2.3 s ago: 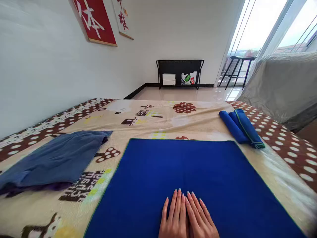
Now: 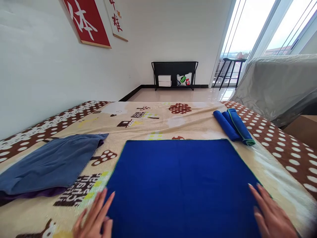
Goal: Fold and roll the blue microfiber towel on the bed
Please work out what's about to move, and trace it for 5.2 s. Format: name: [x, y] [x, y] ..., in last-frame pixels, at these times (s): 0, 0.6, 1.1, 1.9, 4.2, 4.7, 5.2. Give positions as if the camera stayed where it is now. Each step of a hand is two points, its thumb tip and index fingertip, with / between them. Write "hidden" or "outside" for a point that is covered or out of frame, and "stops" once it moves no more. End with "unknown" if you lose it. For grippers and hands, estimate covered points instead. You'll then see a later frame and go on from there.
blue microfiber towel with green trim: [181, 185] [181, 185] [181, 185] [181, 185] [181, 183] [186, 182] [206, 145]
left hand: [111, 214]/[116, 193] [121, 199]/[124, 181] [174, 166]/[178, 154] [167, 153]/[167, 144] [180, 141]/[177, 137] [176, 125]/[174, 123] [123, 84]/[125, 93]
right hand: [253, 210]/[251, 188] [241, 188]/[238, 171] [190, 167]/[183, 156] [188, 152]/[185, 144] unknown

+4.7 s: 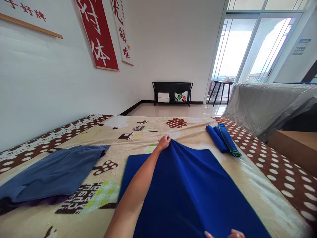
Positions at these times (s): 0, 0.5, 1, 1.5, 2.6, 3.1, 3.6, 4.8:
blue microfiber towel with green trim: [181, 188] [189, 147] [181, 157] [179, 149] [179, 165] [181, 175] [182, 187] [182, 187]
left hand: [173, 137]/[171, 136] [138, 109]/[138, 113] [122, 115]/[122, 115] [124, 129]/[125, 126] [136, 179]/[137, 180] unknown

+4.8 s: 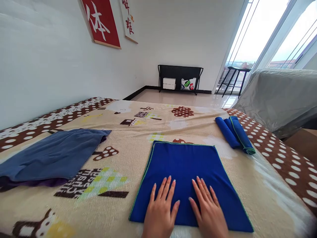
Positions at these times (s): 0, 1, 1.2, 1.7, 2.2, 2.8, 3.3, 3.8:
left hand: [174, 200]/[176, 181] [173, 173]/[172, 160] [180, 160]/[180, 150] [166, 151]/[163, 142] [165, 149]/[162, 141] [173, 165]/[172, 153] [154, 203]/[159, 183] [178, 208]/[179, 186]
right hand: [193, 200]/[194, 181] [196, 176]/[196, 163] [186, 160]/[182, 151] [205, 153]/[205, 147] [205, 152]/[205, 145] [197, 164]/[199, 153] [213, 208]/[218, 187] [198, 205]/[201, 187]

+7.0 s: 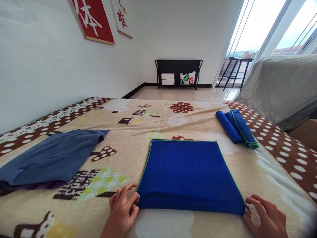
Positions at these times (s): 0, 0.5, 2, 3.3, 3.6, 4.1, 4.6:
blue microfiber towel with green trim: [187, 175] [187, 175] [186, 175] [186, 181] [186, 180] stops
left hand: [131, 203]/[136, 203] [146, 200]/[141, 202] [134, 216]/[146, 202] [124, 213]/[129, 212] [138, 204]/[143, 194] [149, 215]/[159, 201] [152, 210]/[156, 193]
right hand: [246, 210]/[246, 202] [229, 211]/[240, 201] [250, 232]/[238, 210] [252, 220]/[250, 217] [235, 211]/[232, 202] [226, 221]/[217, 206] [219, 217]/[218, 197]

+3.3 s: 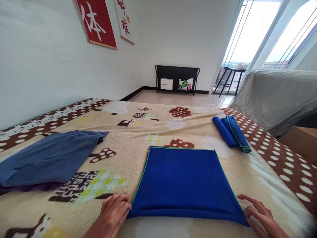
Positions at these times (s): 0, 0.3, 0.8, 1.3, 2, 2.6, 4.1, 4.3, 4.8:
blue microfiber towel with green trim: [185, 183] [185, 181] [185, 179] [185, 180] [185, 180] [185, 180] [184, 172] stops
left hand: [125, 213]/[130, 213] [139, 205]/[143, 196] [149, 216]/[159, 202] [152, 211]/[157, 194] [146, 204]/[149, 186] [162, 199]/[165, 181] [176, 198]/[187, 187] [167, 200]/[176, 184] [183, 200]/[185, 182]
right hand: [247, 220]/[245, 217] [231, 211]/[228, 202] [223, 221]/[214, 206] [217, 217]/[215, 198] [223, 214]/[226, 192] [209, 205]/[209, 185] [196, 198]/[188, 190] [204, 203]/[198, 189] [189, 198]/[185, 182]

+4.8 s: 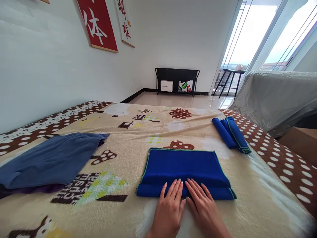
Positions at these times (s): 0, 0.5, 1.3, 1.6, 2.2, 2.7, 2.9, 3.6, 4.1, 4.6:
blue microfiber towel with green trim: [184, 173] [184, 173] [184, 173] [184, 174] [184, 191] [184, 188] stops
left hand: [184, 201]/[185, 183] [179, 193]/[181, 179] [145, 204]/[156, 192] [147, 196]/[156, 188] [142, 210]/[151, 209] [148, 206]/[151, 190] [149, 206]/[155, 191] [144, 194]/[148, 182] [166, 194]/[166, 179] [133, 216]/[147, 200]
right hand: [189, 199]/[185, 183] [193, 193]/[191, 179] [223, 205]/[218, 194] [222, 196]/[214, 190] [223, 209]/[219, 209] [217, 212]/[218, 192] [211, 210]/[210, 192] [223, 204]/[221, 188] [205, 195]/[205, 181] [233, 220]/[224, 206]

